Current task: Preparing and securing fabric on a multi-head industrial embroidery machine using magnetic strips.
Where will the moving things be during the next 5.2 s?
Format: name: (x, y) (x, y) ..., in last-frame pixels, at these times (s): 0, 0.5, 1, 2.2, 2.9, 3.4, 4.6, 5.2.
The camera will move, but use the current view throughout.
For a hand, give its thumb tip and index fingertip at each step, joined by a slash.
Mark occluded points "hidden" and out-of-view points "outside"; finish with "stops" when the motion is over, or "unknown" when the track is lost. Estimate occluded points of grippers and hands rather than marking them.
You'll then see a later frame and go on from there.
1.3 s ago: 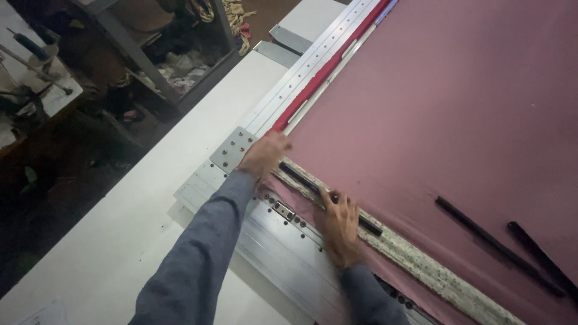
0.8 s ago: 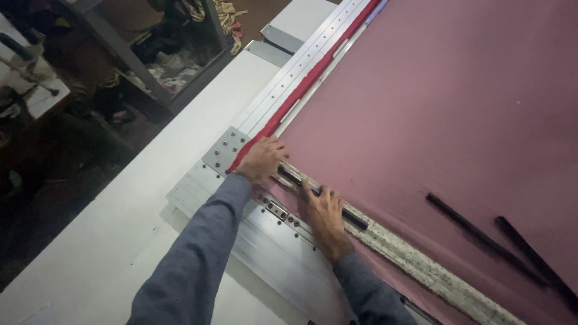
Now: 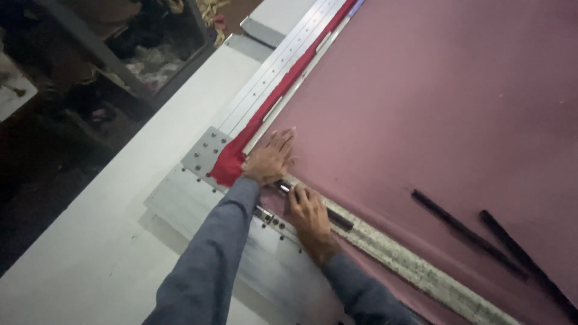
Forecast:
black magnetic strip: (312, 202) (308, 203) (299, 198) stops
black magnetic strip: (528, 262) (528, 262) (528, 262) (528, 262) (503, 255) outside outside outside
left hand: (295, 164)/(297, 146) (291, 161)/(294, 138) (293, 160)/(291, 133) (355, 217)/(338, 186) outside outside (531, 320)/(543, 288) (541, 323)/(538, 288)
right hand: (293, 211)/(291, 192) (299, 200)/(290, 187) (342, 170)/(326, 177) (423, 261)/(426, 242) (540, 293)/(543, 278) outside outside outside

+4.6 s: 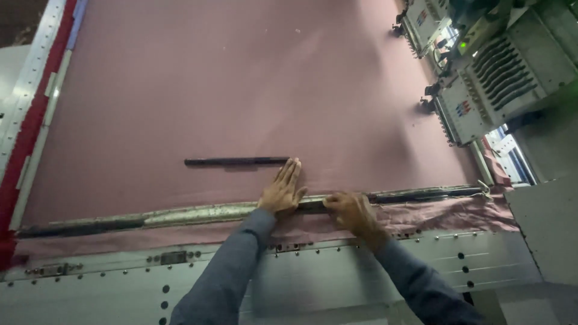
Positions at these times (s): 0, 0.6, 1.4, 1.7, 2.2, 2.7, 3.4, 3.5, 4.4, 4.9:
black magnetic strip: (238, 162) (238, 162) (239, 164) (221, 183) (194, 217) stops
left hand: (303, 193)/(299, 166) (306, 190)/(300, 168) (209, 257)/(208, 245) (206, 251)/(204, 240) (195, 250)/(201, 240) (185, 201)/(175, 182) (183, 195)/(168, 172) (184, 195)/(169, 173) (221, 189)/(202, 169) (283, 194)/(277, 172)
right hand: (329, 216)/(325, 211) (344, 165)/(333, 188) (242, 176)/(238, 159) (223, 192)/(218, 185) (202, 237)/(193, 217) (205, 231)/(204, 220) (190, 190)/(197, 189) (211, 175)/(213, 191) (219, 188)/(239, 165) (284, 183)/(304, 159)

